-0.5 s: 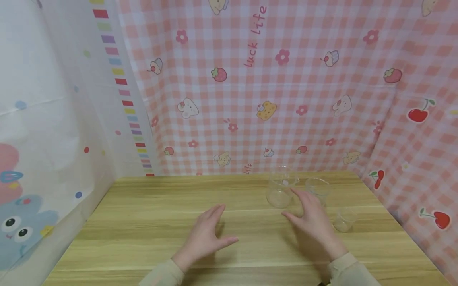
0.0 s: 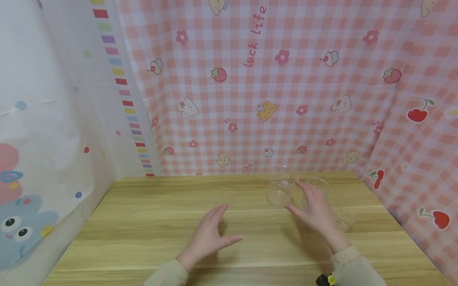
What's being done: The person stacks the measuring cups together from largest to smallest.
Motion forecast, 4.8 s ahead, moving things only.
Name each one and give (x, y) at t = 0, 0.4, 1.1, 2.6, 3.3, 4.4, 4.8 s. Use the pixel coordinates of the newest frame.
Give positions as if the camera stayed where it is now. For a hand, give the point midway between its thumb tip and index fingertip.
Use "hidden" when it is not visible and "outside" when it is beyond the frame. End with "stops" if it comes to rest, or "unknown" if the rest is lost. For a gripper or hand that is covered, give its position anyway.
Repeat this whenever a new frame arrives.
large clear measuring beaker: (281, 187) (281, 187) (281, 187) (281, 187) (280, 187) (258, 199) (253, 203)
left hand: (233, 216) (234, 215) (238, 208) (242, 202) (245, 200) (246, 192) (247, 192)
right hand: (287, 191) (287, 186) (283, 177) (277, 172) (275, 175) (256, 182) (250, 187)

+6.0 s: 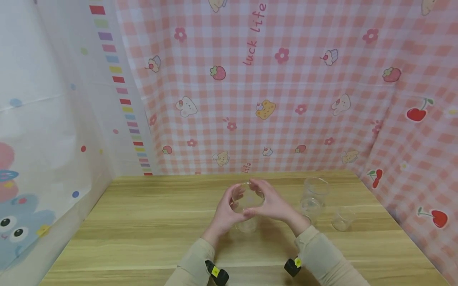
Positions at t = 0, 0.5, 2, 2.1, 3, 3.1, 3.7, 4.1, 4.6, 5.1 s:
right hand: (245, 193) (248, 193) (250, 199) (250, 199) (256, 199) (257, 199) (262, 197) (267, 195) (276, 191) (289, 188)

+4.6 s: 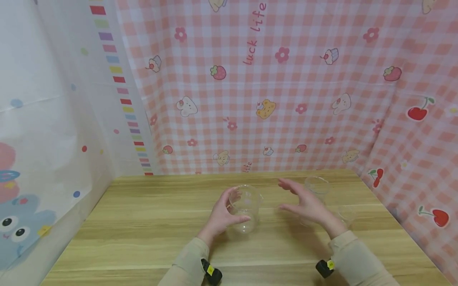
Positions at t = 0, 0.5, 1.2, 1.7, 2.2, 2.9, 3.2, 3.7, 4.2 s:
right hand: (276, 190) (289, 187) (302, 184) (306, 185) (306, 185) (306, 187) (307, 187) (308, 185) (308, 179)

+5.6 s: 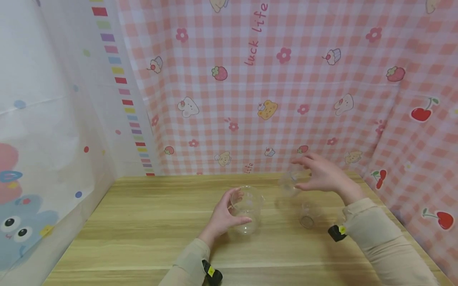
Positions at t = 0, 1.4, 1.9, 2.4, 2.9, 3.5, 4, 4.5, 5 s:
medium clear measuring beaker: (295, 179) (274, 175) (258, 181) (253, 185) (251, 189) (249, 193) (248, 195) (247, 198) (246, 200)
right hand: (289, 173) (273, 169) (260, 173) (253, 178) (250, 183) (247, 185) (246, 188) (244, 190) (243, 193)

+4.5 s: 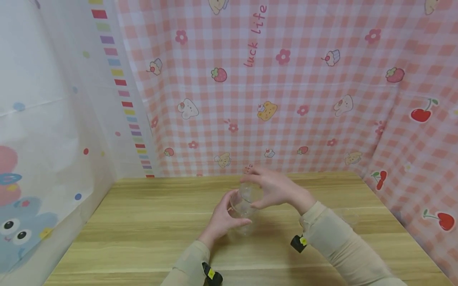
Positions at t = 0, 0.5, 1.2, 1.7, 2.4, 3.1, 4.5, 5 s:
medium clear measuring beaker: (247, 199) (246, 201) (245, 204) (244, 205) stops
right hand: (244, 192) (243, 194) (241, 198) (239, 199) stops

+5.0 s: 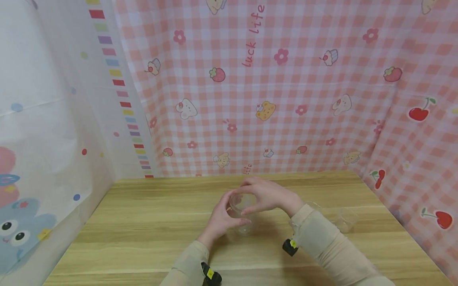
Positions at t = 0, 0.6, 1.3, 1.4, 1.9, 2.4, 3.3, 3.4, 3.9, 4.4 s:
right hand: (236, 201) (236, 202) (237, 202) (237, 202) (239, 198) (245, 194) (254, 187) (256, 187) (265, 189) (274, 193)

